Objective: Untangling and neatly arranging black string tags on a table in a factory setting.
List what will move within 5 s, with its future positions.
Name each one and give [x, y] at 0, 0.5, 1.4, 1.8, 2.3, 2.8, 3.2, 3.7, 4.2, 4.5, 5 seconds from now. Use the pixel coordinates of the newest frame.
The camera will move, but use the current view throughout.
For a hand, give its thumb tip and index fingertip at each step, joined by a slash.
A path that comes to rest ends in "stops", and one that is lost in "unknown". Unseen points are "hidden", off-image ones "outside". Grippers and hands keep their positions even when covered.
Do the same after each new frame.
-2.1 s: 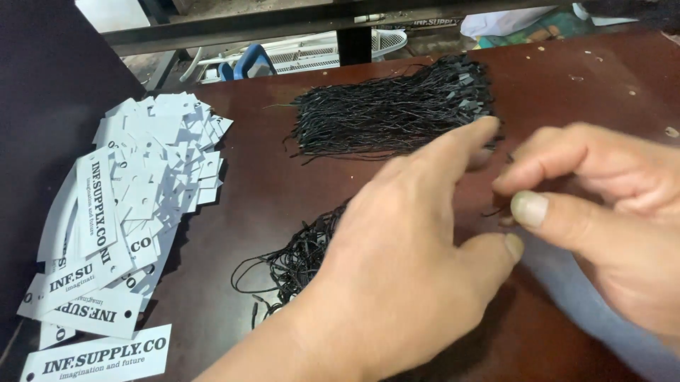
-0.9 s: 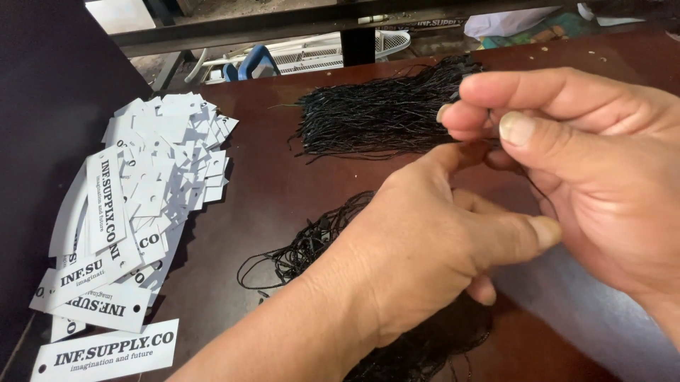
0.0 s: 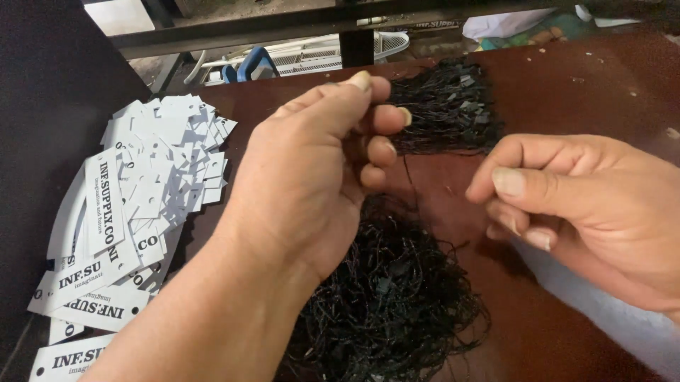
black string tag: [410, 180] [424, 149] [392, 158] [449, 204] [410, 158] [414, 180] [413, 179] [409, 171] [407, 158] [400, 158] [400, 158]
left hand: [364, 85]/[382, 87] [377, 106]/[384, 111] [268, 118]/[283, 117] [424, 121]/[438, 137] [302, 142]/[306, 140] [329, 172]/[327, 183] [311, 171]/[312, 150] [351, 197]/[337, 196] [354, 198]/[328, 169] [354, 196]/[331, 170] [316, 183]/[317, 168]
right hand: [496, 179]/[474, 199] [455, 166]/[437, 187] [501, 186]/[476, 167] [428, 175]/[418, 186] [511, 173]/[491, 162] [497, 167]/[492, 169] [532, 150]/[517, 144] [513, 185]/[489, 166] [494, 196]/[486, 157] [504, 187]/[493, 153] [529, 172]/[535, 131]

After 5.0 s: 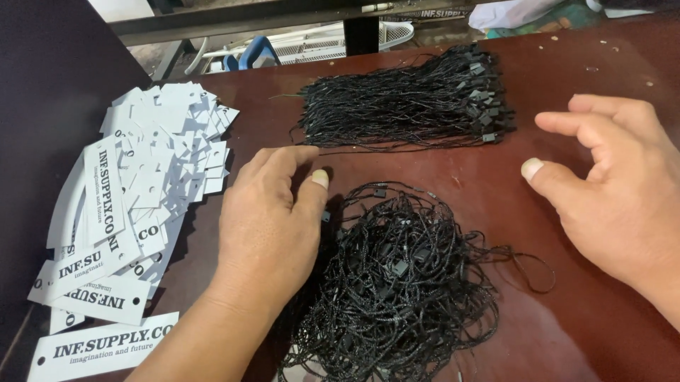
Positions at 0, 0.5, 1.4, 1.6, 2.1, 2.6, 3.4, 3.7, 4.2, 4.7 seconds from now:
black string tag: hidden hidden hidden hidden [451, 210] [457, 217] [422, 158] [419, 159] [418, 150] [419, 147]
left hand: [316, 173]/[317, 158] [381, 188]/[385, 175] [409, 205]/[381, 232] [401, 189]/[363, 234] [452, 198]/[427, 214] [457, 242]/[433, 251] [339, 156]/[325, 196] [334, 161]/[321, 176] [335, 153]/[325, 166] [337, 149]/[324, 160]
right hand: [535, 163]/[542, 121] [532, 165]/[537, 124] [527, 168]/[531, 130] [523, 164]/[518, 131] [465, 209]/[455, 189] [464, 211]/[465, 208] [526, 148]/[520, 164] [512, 157]/[508, 162] [507, 140]/[507, 150] [510, 139]/[505, 136]

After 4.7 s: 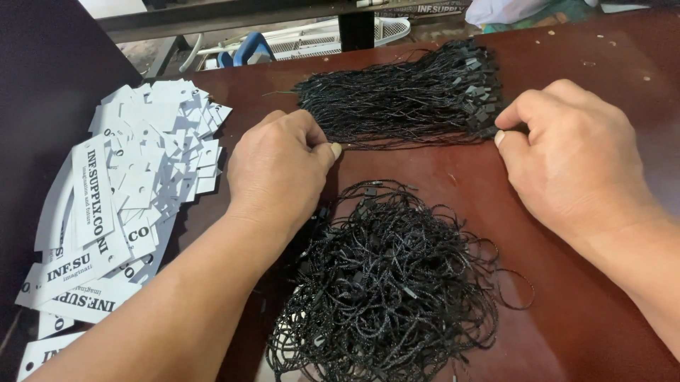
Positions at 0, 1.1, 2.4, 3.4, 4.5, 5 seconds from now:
black string tag: [416, 143] [407, 143] [399, 145] [399, 145] [399, 145] hidden
tangled pile of black string tags: [391, 278] [391, 278] [391, 278] [391, 278] [394, 285] [406, 285]
left hand: [334, 145]/[320, 157] [347, 150]/[359, 161] [366, 200]/[352, 209] [351, 181]/[377, 182] [377, 189]/[370, 191] [404, 193]/[418, 176]
right hand: [509, 134]/[504, 131] [515, 137]/[490, 137] [513, 137]/[489, 140] [513, 135]/[489, 135] [491, 136]/[471, 140] [419, 189]/[419, 187]

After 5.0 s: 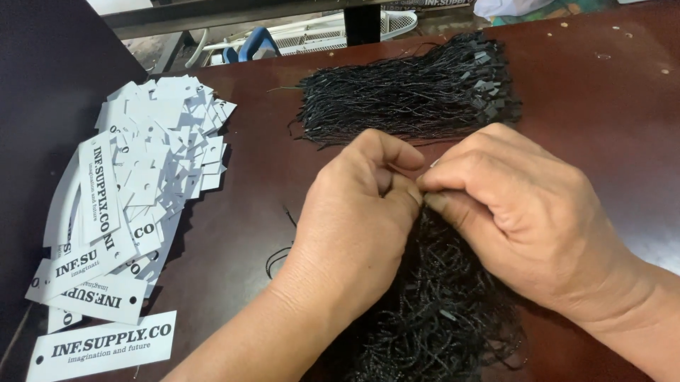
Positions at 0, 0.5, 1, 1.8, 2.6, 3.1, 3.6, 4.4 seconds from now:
black string tag: [418, 189] [416, 187] [427, 189] [426, 187] [426, 190] [436, 188] [433, 171] [416, 182]
tangled pile of black string tags: [409, 286] [408, 291] [408, 294] [405, 294] [404, 296] [406, 302] stops
left hand: [408, 193]/[423, 175] [391, 189]/[406, 182] [423, 200]/[447, 160] [420, 188]/[409, 221] [386, 229]/[387, 243] [452, 197]/[465, 178] [393, 196]/[410, 205] [333, 237]/[357, 233]
right hand: [423, 189]/[423, 188] [436, 184]/[443, 191] [437, 180]/[437, 178] [429, 192]/[427, 177] [460, 160]/[454, 156] [452, 178]/[454, 176] [490, 135]/[486, 147] [480, 150]/[476, 154]

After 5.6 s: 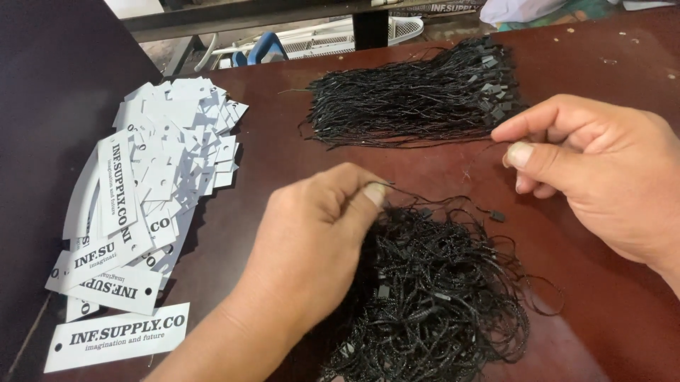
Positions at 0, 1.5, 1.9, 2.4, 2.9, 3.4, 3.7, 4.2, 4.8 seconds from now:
black string tag: [441, 168] [425, 156] [422, 153] [420, 145] stops
black string tag: [446, 201] [446, 201] [446, 201] [446, 201] [446, 201] [444, 199] [449, 201] [458, 199] [480, 187]
left hand: [378, 189]/[382, 215] [341, 154]/[329, 168] [334, 150]/[321, 166] [331, 144]/[319, 160] [317, 132]/[314, 156] [348, 137]/[348, 140] [375, 153]/[365, 161] [413, 170]/[388, 172] [479, 184]/[446, 108]
right hand: [511, 150]/[497, 139] [524, 135]/[522, 143] [514, 131]/[530, 142] [514, 128]/[529, 140] [568, 121]/[550, 130] [500, 203]/[496, 209] [511, 186]/[522, 204] [523, 181]/[513, 175] [492, 181]/[485, 180]

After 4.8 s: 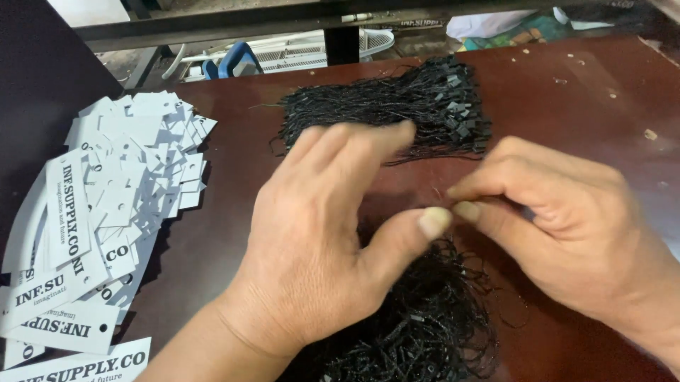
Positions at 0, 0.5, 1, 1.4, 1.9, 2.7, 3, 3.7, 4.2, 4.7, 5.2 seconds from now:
black string tag: [444, 212] [423, 170] [415, 162] [398, 174] [406, 179] [401, 183] [401, 169] [397, 166] [398, 165] [392, 166] [392, 166]
left hand: [441, 215]/[409, 136] [397, 176]/[397, 206] [326, 161]/[323, 189] [300, 186]/[304, 201] [302, 194]/[302, 205] [291, 192]/[304, 195] [297, 178]/[302, 183] [302, 176]/[292, 186] [302, 170]/[291, 180] [369, 218]/[349, 234] [362, 216]/[347, 233]
right hand: [456, 203]/[450, 202] [490, 174]/[482, 170] [518, 152]/[507, 150] [505, 161]/[494, 158] [513, 167]/[497, 167] [502, 163]/[496, 176] [501, 152]/[499, 159] [499, 150]/[498, 162] [509, 145]/[503, 161] [437, 234]/[428, 227] [467, 258]/[460, 259]

